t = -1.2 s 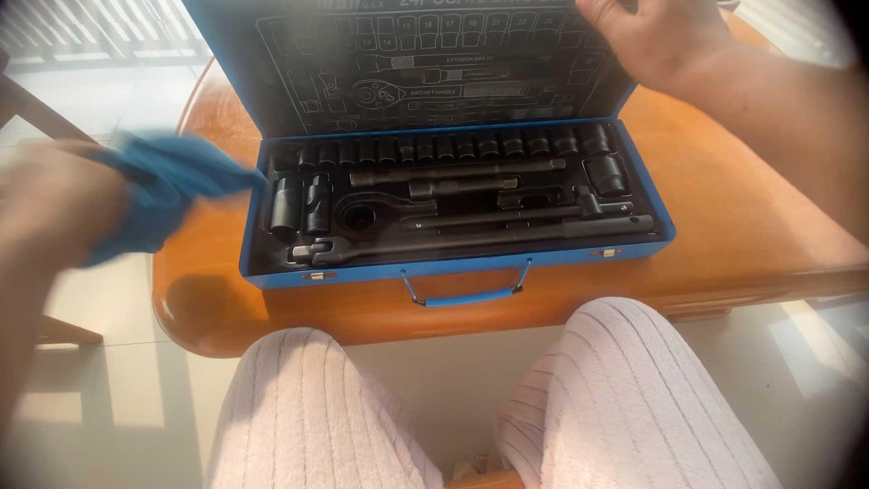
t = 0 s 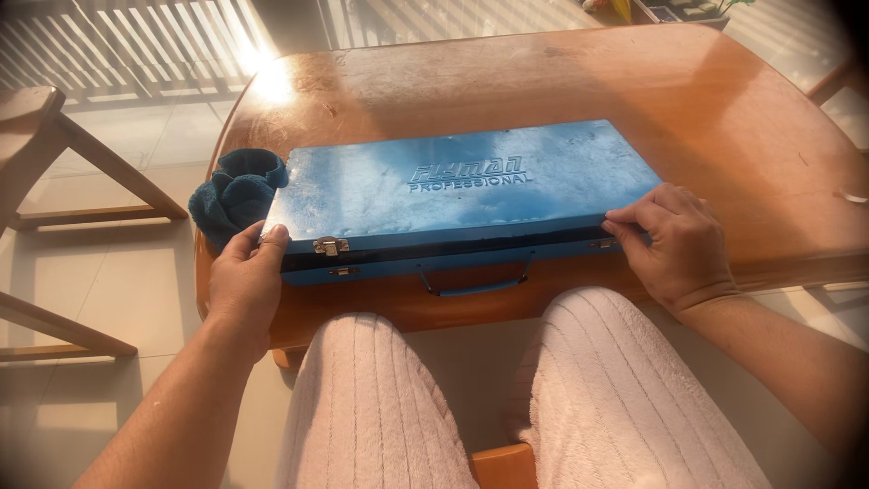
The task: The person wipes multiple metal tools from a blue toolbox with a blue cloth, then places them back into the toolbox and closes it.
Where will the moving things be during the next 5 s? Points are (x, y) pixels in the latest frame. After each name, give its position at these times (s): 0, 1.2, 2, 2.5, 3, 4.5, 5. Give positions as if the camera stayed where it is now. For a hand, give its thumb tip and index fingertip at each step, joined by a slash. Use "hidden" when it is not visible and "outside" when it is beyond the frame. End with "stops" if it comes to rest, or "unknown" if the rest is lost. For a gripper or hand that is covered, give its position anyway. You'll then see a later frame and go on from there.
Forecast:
blue cloth: (238, 194) hidden (464, 155) (431, 163) (431, 163) (598, 149) (523, 181)
blue metal toolbox: (462, 201) (458, 180) (468, 207) (466, 211) (469, 213) (474, 189) (474, 189)
right hand: (607, 225)/(617, 226) (626, 116)/(643, 110) (609, 245)/(607, 248) (606, 263)/(604, 259) (601, 252)/(596, 218) (651, 114)/(644, 116) (559, 85)/(503, 57)

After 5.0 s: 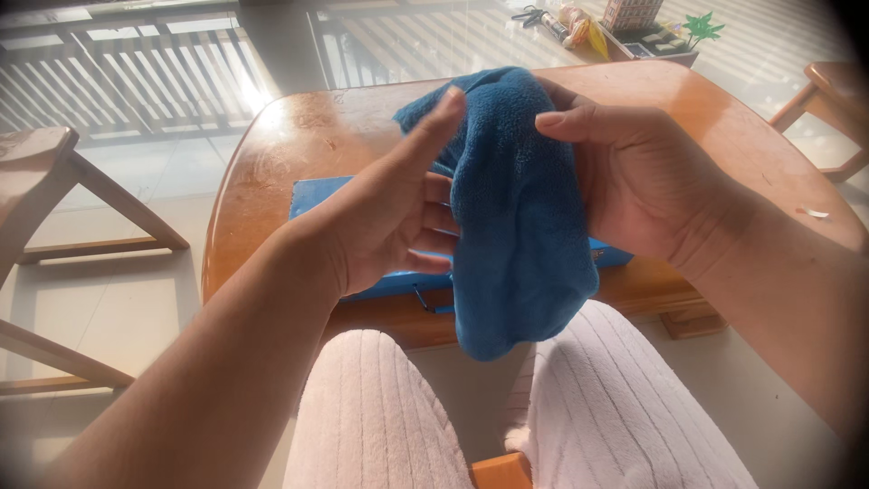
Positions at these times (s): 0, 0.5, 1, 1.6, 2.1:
blue cloth: (513, 204) (435, 149) (439, 62) (471, 207) (451, 188)
left hand: (448, 125)/(468, 176) (369, 32)/(412, 71) outside (336, 214)/(339, 210) (432, 245)/(416, 202)
right hand: (543, 116)/(491, 90) (551, 157)/(529, 219) outside (594, 186)/(598, 186) (487, 238)/(488, 185)

